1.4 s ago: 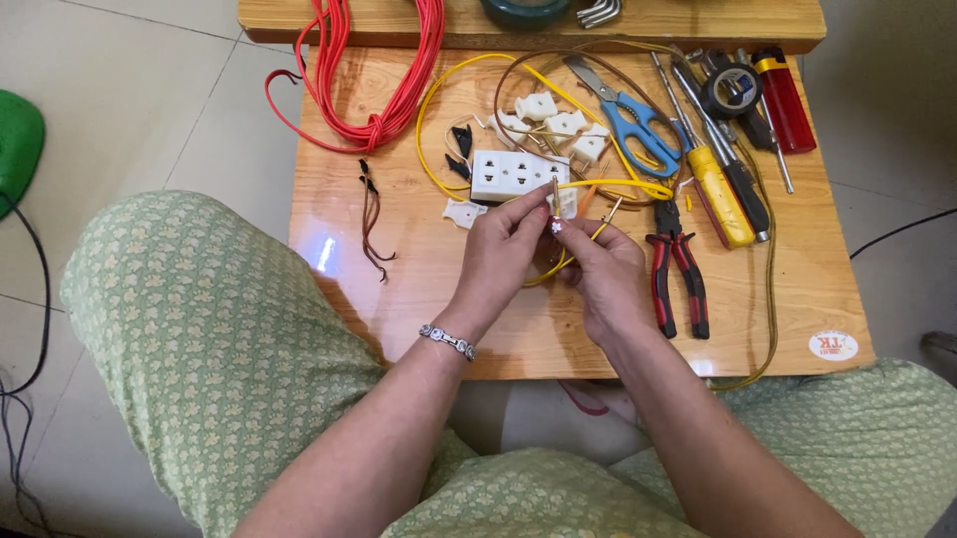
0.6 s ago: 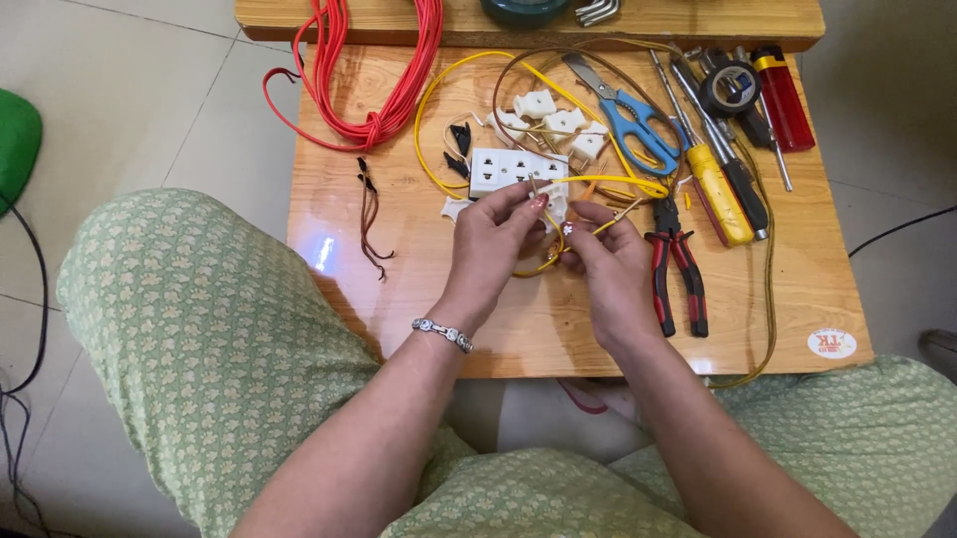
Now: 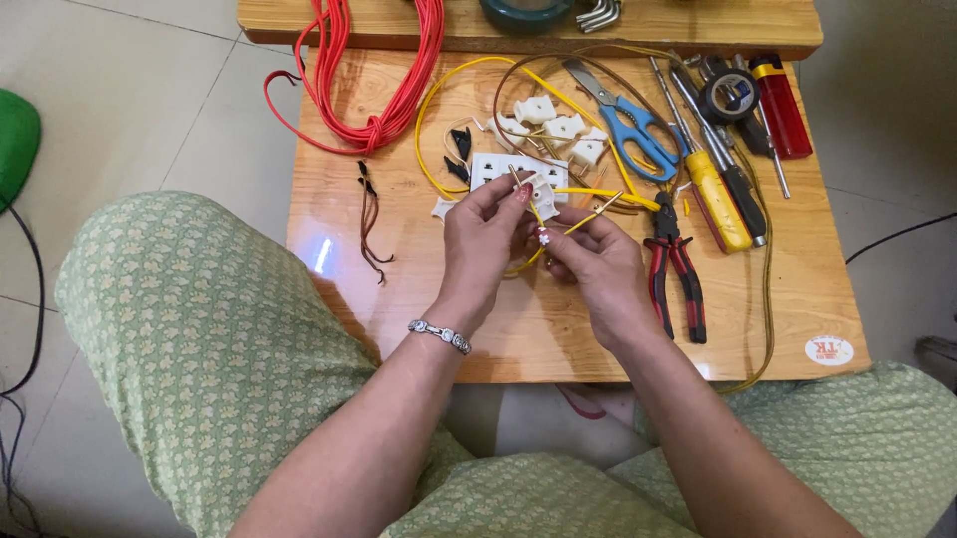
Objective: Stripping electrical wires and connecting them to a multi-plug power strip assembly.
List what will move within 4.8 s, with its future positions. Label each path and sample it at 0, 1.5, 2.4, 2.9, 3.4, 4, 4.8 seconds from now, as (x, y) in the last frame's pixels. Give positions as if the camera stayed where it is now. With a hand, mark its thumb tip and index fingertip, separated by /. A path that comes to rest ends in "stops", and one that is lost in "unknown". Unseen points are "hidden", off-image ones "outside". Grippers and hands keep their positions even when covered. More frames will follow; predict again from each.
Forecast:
white plug housing half: (541, 200) (562, 193) (559, 199) (551, 205) (534, 207) (545, 203) (547, 206)
left hand: (522, 189)/(520, 178) (560, 208)/(551, 175) (540, 193)/(546, 186) (538, 195)/(535, 187) (522, 190)/(518, 184) (547, 194)/(545, 177) (557, 201)/(549, 182)
right hand: (545, 237)/(556, 215) (564, 212)/(563, 212) (559, 217)/(559, 217) (549, 227)/(558, 216) (572, 216)/(584, 203) (568, 222)/(573, 212) (568, 220)/(571, 216)

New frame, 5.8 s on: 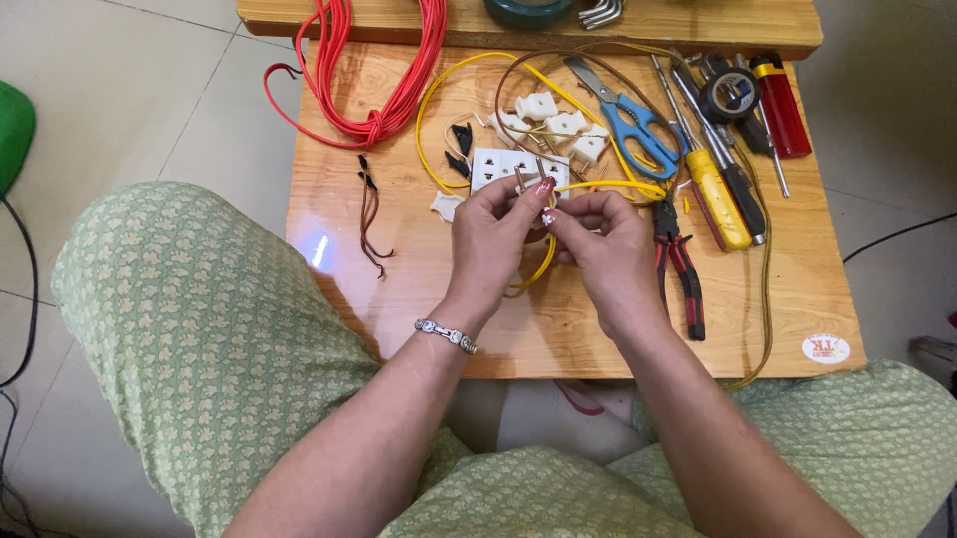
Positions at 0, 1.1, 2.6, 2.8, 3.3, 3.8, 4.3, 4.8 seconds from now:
yellow cable with brass pins: (604, 184) (618, 156) (621, 166) (623, 165) (600, 194) (602, 186) (601, 190) (602, 196)
left hand: (547, 185)/(541, 178) (565, 213)/(556, 187) (564, 223)/(557, 205) (552, 206)/(544, 194) (534, 187)/(527, 189) (522, 173)/(516, 182) (518, 178)/(515, 182) (526, 171)/(521, 178)
right hand: (547, 216)/(563, 211) (585, 192)/(584, 181) (578, 193)/(573, 184) (585, 194)/(578, 185) (545, 232)/(550, 219) (551, 210)/(538, 221) (537, 220)/(535, 224) (548, 212)/(544, 220)

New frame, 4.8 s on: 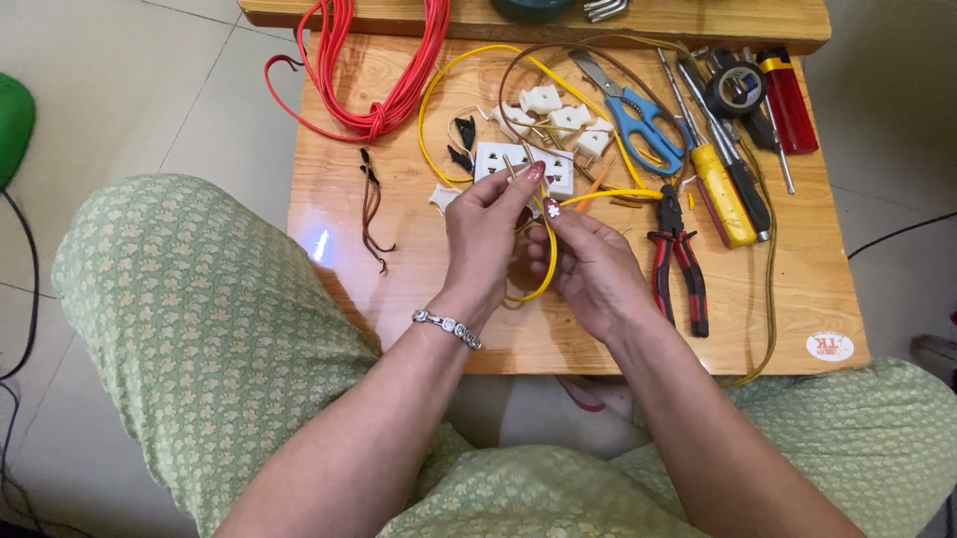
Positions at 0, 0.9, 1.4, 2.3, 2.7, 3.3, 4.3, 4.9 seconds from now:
white plug housing half: (534, 199) (533, 199) (538, 200) (553, 200) (550, 197) (544, 211) (551, 211) (531, 197)
left hand: (528, 168)/(523, 175) (533, 170)/(525, 175) (538, 174)/(533, 184) (562, 184)/(550, 183) (538, 182)/(541, 183) (547, 182)/(541, 188) (554, 184)/(546, 186) (529, 173)/(522, 176)
right hand: (550, 209)/(545, 217) (540, 212)/(542, 206) (545, 212)/(543, 204) (553, 208)/(550, 214) (553, 212)/(549, 214) (548, 220)/(544, 222) (560, 222)/(557, 225) (626, 235)/(633, 228)

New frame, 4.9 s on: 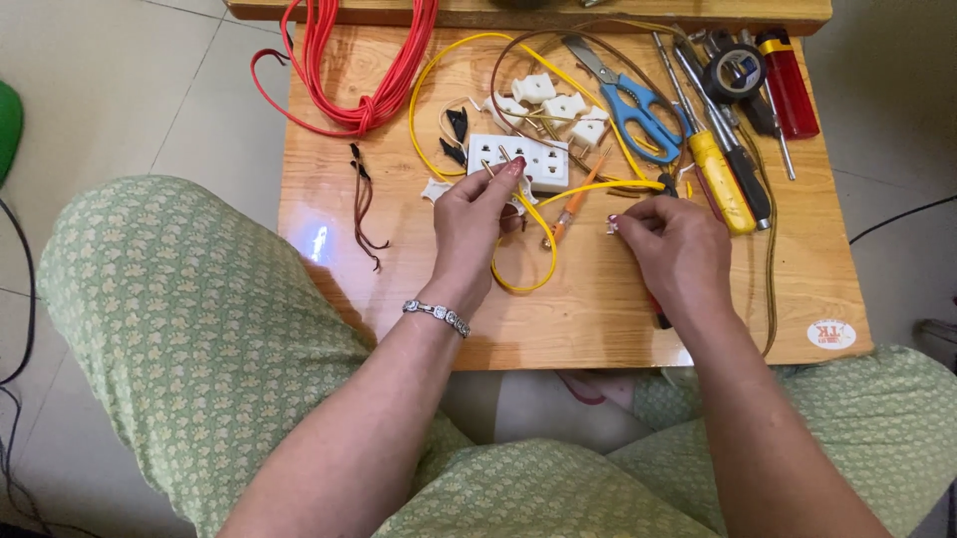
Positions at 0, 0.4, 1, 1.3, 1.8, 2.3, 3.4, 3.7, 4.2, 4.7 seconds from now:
white plug housing half: (522, 190) (523, 195) (526, 193) (533, 196) (542, 198) (545, 200) (552, 190) (556, 191) (558, 191) (550, 200)
yellow cable with brass pins: (598, 185) (598, 188) (557, 197) (557, 198) (596, 183) (597, 182) (599, 173) (600, 170) (603, 168) (603, 178)
left hand: (519, 165)/(513, 169) (522, 169)/(514, 177) (526, 165)/(520, 170) (531, 166)/(522, 170) (541, 169)/(535, 173) (547, 171)/(538, 177) (549, 165)/(547, 169) (549, 172)/(549, 170) (553, 178)/(554, 170) (544, 181)/(544, 178)
right hand: (619, 227)/(626, 220) (617, 234)/(618, 231) (572, 205)/(567, 187) (553, 211)/(559, 192) (552, 203)/(557, 197) (552, 196)/(560, 195) (560, 190)/(583, 182) (559, 191)/(574, 180) (560, 191)/(573, 185) (555, 201)/(564, 197)

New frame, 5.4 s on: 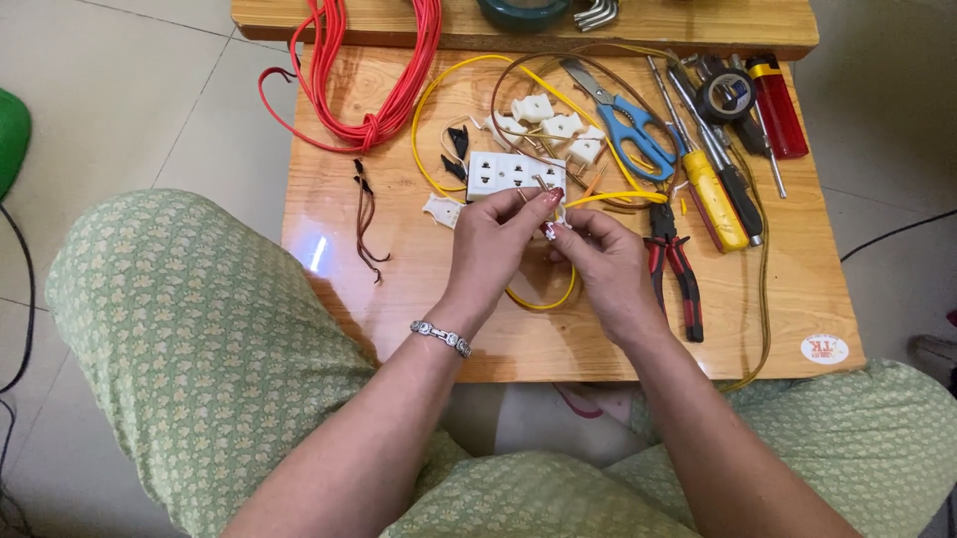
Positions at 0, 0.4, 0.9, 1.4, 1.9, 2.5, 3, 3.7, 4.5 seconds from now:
white plug housing half: (555, 218) (563, 216) (567, 213) (566, 214) (557, 210) (563, 205) (573, 190) stops
yellow cable with brass pins: (604, 196) (605, 193) (609, 190) (609, 181) (608, 183) (605, 181) (611, 188) (621, 172) (617, 168)
left hand: (559, 198)/(549, 198) (565, 201)/(556, 189) (577, 200)/(571, 183) (572, 192)/(575, 187) (564, 180)/(564, 209) (563, 185)/(569, 181) (575, 225)/(560, 173) (572, 223)/(563, 177) (564, 220)/(563, 166)
right hand: (553, 229)/(552, 220) (557, 233)/(560, 220) (553, 231)/(555, 222) (557, 234)/(561, 231) (558, 222)/(552, 210) (565, 213)/(554, 204) (579, 202)/(579, 199) (591, 194)/(580, 194) (595, 198)/(587, 194)

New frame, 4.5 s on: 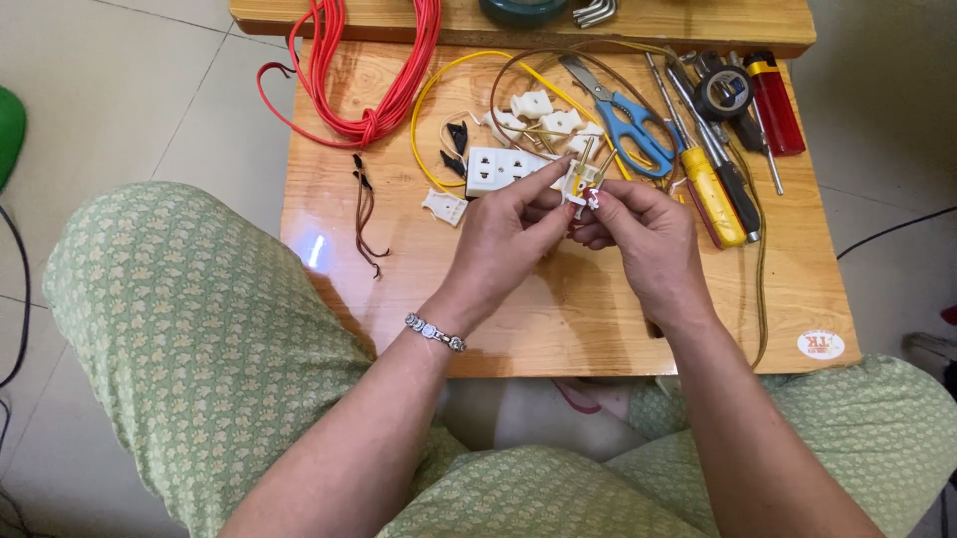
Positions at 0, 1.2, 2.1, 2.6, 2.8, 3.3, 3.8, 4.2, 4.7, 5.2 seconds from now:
white plug housing half: (580, 185) (587, 201) (590, 196) (581, 197) (584, 199) (565, 228) (564, 223) (564, 219) (568, 218) (558, 217)
yellow cable with brass pins: (621, 164) (606, 131) (595, 123) (622, 161) (622, 164) (608, 188) (609, 186) (610, 186) (625, 174) (610, 190)
left hand: (567, 216)/(566, 162) (578, 229)/(582, 190) (575, 227)/(574, 185) (572, 225)/(573, 179) (568, 229)/(572, 184) (563, 208)/(561, 189) (557, 206)/(560, 187) (556, 203)/(556, 189) (558, 196)/(559, 195) (548, 198)/(551, 198)
right hand: (598, 195)/(590, 190) (598, 175)/(604, 152) (617, 160)/(609, 143) (579, 192)/(583, 198) (581, 198)/(588, 208) (562, 222)/(569, 225) (564, 216)/(565, 214) (575, 200)/(566, 210) (580, 197)/(573, 211) (569, 190)/(559, 212)

